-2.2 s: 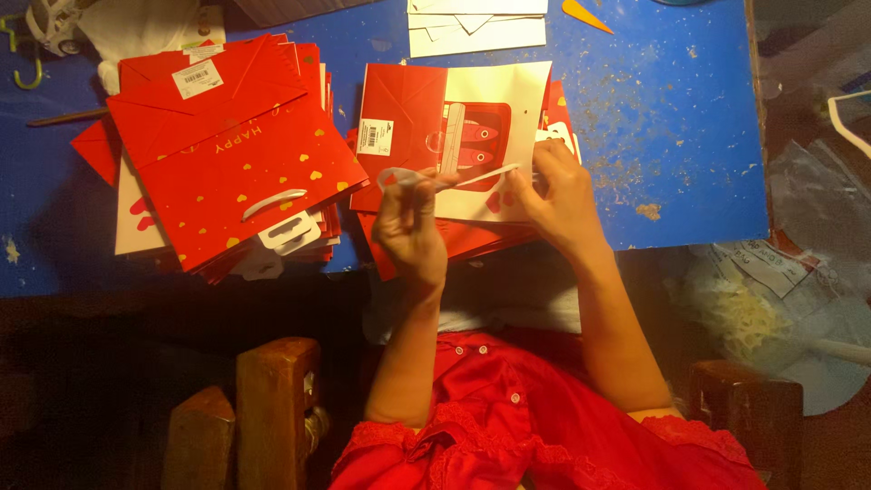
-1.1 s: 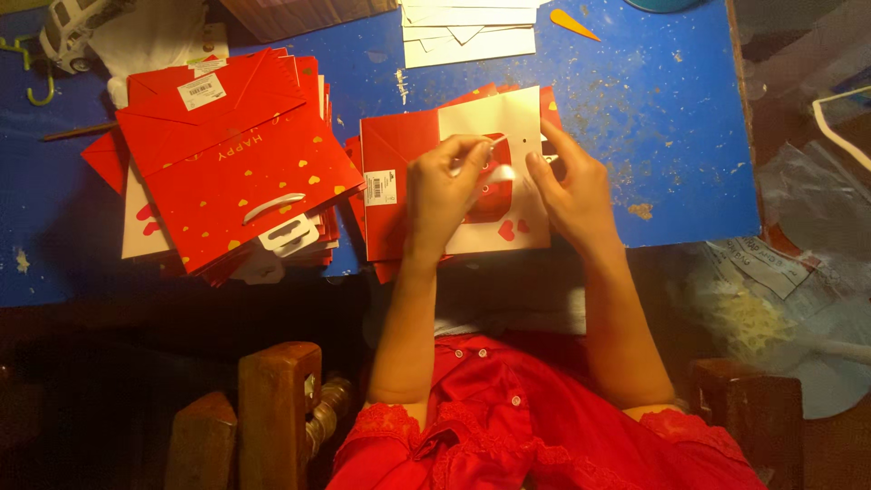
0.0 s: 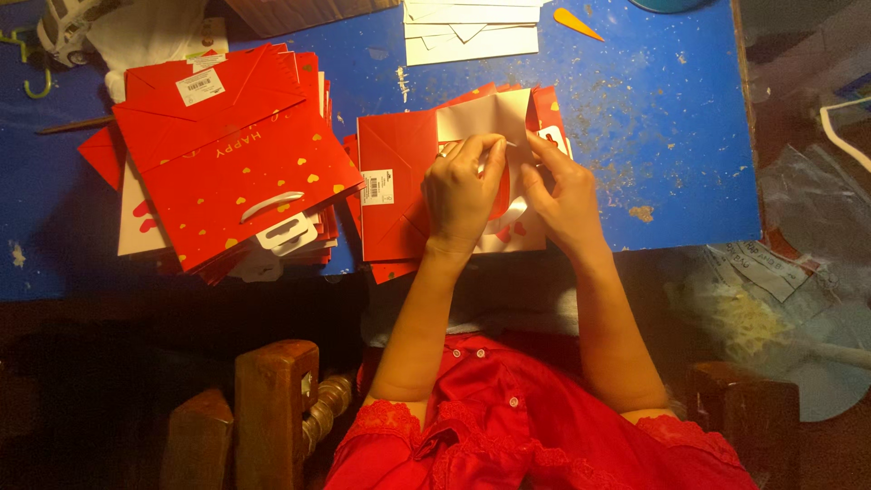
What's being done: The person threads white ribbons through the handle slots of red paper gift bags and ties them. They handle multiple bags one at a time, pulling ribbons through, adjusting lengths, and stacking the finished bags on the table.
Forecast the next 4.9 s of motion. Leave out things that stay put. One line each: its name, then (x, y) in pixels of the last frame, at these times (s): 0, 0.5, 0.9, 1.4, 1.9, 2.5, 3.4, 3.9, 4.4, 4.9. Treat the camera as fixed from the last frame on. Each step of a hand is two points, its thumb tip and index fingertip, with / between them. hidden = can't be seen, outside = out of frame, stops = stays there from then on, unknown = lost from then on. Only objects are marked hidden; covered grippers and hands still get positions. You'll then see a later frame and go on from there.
white ribbon: (506, 215) (508, 217) (508, 214) (505, 159) (504, 168) (511, 163) (509, 161) (511, 157) (555, 147) (562, 137)
left hand: (502, 143)/(497, 141) (509, 154)/(503, 154) (508, 158)/(506, 162) (495, 153)/(501, 166) (498, 154)/(503, 175) (503, 162)/(504, 152) (501, 165)/(505, 155) (504, 169)/(505, 158) (526, 186)/(507, 159) (524, 192)/(492, 142)
right hand: (522, 169)/(528, 130) (527, 171)/(530, 141) (528, 153)/(522, 145) (547, 132)/(543, 133) (540, 157)/(534, 144) (543, 145)/(544, 120) (541, 147)/(538, 129) (553, 149)/(547, 143) (569, 142)/(563, 138) (645, 159)/(633, 124)

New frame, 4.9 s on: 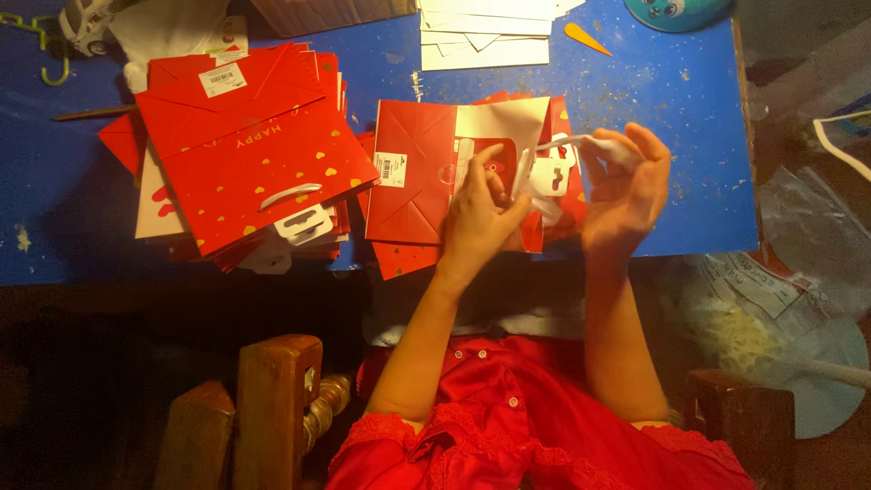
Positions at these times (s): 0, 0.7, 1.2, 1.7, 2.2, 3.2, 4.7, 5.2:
cream and red "Packed with Love" gift bag: (456, 173) (504, 147) (472, 115) (416, 89) (189, 145) stops
white ribbon: (572, 142) (520, 164) (422, 178) (313, 193) (192, 210) stops
cardboard box: (331, 14) hidden hidden hidden hidden hidden hidden (365, 2)
red "Happy Valentine's Day" gift bag: hidden hidden (404, 217) (404, 217) (404, 217) (468, 177) (509, 151) (510, 160)
left hand: (528, 199)/(498, 149) (513, 203)/(511, 185) (540, 184)/(525, 179) (451, 144)/(413, 137) (415, 185)/(389, 174) (411, 158)/(384, 132) unknown
right hand: (647, 170)/(636, 135) (546, 209)/(543, 196) (579, 171)/(587, 116) (541, 126)/(544, 92) (361, 164)/(323, 125) (418, 195)/(420, 141) (463, 220)/(460, 183) (489, 122)/(487, 87)

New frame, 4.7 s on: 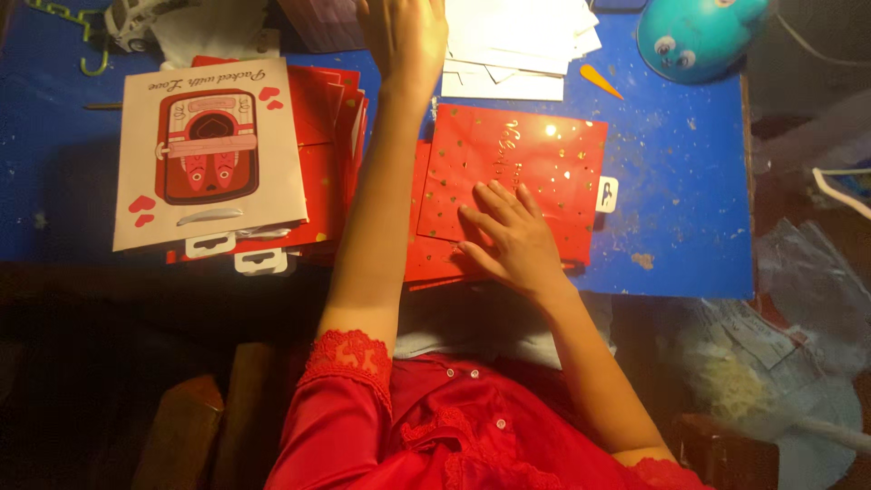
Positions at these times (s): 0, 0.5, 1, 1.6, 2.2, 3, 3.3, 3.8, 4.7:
cardboard box: hidden (385, 29) (438, 68) (443, 64) (463, 67) (457, 73) (455, 73) (447, 79) (424, 79)
white ribbon: hidden hidden hidden hidden hidden (502, 80) (505, 74) (504, 63) (523, 177)
right hand: (464, 245)/(465, 208) (497, 155)/(498, 121) (494, 114)/(482, 70) (480, 118)/(461, 104) (456, 45)/(456, 31) (531, 71)/(518, 61) (540, 69)/(522, 49) (546, 73)/(534, 54) (587, 250)/(579, 238)

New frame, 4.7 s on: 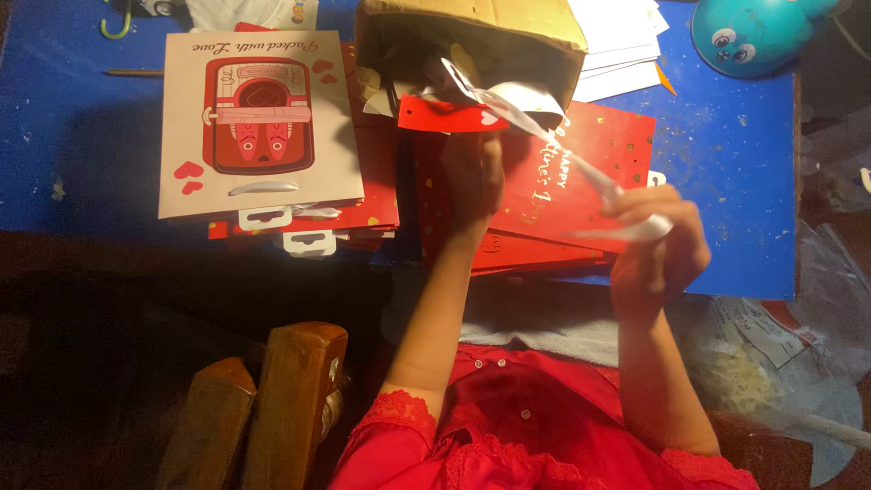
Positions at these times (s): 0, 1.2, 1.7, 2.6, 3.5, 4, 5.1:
cardboard box: (470, 57) (471, 61) (444, 55) (441, 37) (448, 8) (451, 24) (451, 24)
white ribbon: (572, 161) (548, 236) (580, 240) (549, 12) (600, 204) (606, 205) (607, 180)
white ribbon: hidden hidden hidden hidden (649, 206) (667, 196) (648, 208)
left hand: (492, 128)/(497, 118) (504, 122)/(509, 112) (483, 106)/(484, 95) (499, 76)/(497, 90) outside (565, 13)/outside (540, 194)/(547, 167)
right hand: (639, 237)/(623, 226) (575, 313)/(572, 304) (596, 254)/(578, 249) (571, 9)/(569, 6) (642, 195)/(629, 193) (664, 187)/(644, 185) (693, 171)/(693, 151)

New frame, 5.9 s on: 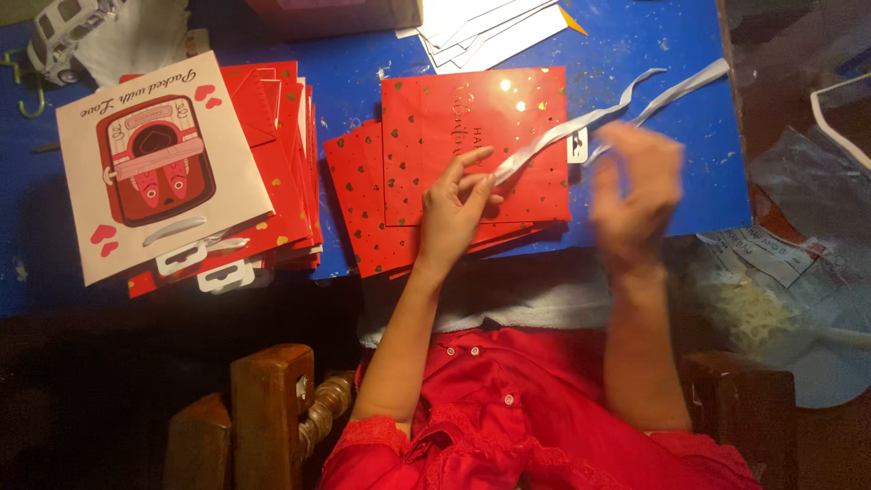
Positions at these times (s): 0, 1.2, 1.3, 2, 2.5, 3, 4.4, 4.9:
red "Happy Valentine's Day" gift bag: (475, 147) (467, 150) (457, 153) stops
white ribbon: (578, 122) (601, 237) (594, 237) (591, 230) (546, 158) (506, 175) (515, 176) (497, 162)
left hand: (493, 175)/(490, 147) (543, 174)/(510, 105) (551, 180)/(497, 107) (562, 183)/(505, 105) (484, 174)/(491, 163) (487, 172)/(492, 179) (507, 174)/(502, 175) (466, 157)/(472, 145)
right hand: (604, 153)/(604, 128) (678, 172)/(678, 167) (661, 168)/(657, 165) (599, 158)/(604, 154) (560, 160)/(562, 158) (514, 169)/(516, 165) (535, 182)/(531, 169) (548, 161)/(535, 158)

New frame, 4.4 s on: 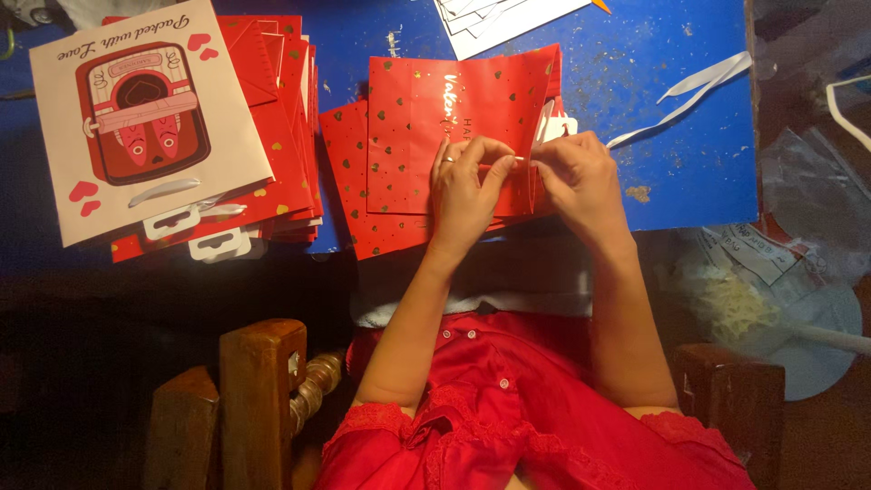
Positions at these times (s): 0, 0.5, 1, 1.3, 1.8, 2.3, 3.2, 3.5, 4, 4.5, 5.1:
red "Happy Valentine's Day" gift bag: (460, 133) (462, 132) (460, 133) (460, 131) (449, 157) (446, 160) (445, 159) (454, 158) stops
white ribbon: (520, 159) (502, 144) (518, 133) (513, 127) (513, 130) (517, 150) (468, 154) (471, 149) (435, 158) (419, 197) (492, 212)
left hand: (512, 156)/(507, 157) (472, 136)/(478, 123) (514, 146)/(520, 143) (508, 140)/(513, 138) (504, 129)/(508, 128) (507, 164)/(502, 160) (480, 160)/(474, 167) (483, 160)/(482, 161) (356, 131)/(365, 115) (268, 192)/(286, 149) (508, 127)/(514, 132)
right hand: (539, 167)/(536, 153) (553, 146)/(540, 142) (537, 158)/(576, 106) (535, 166)/(530, 153) (523, 193)/(517, 179) (524, 193)/(517, 180) (525, 192)/(516, 178) (536, 185)/(528, 173) (536, 184)/(529, 174) (542, 177)/(547, 145) (540, 178)/(552, 127)

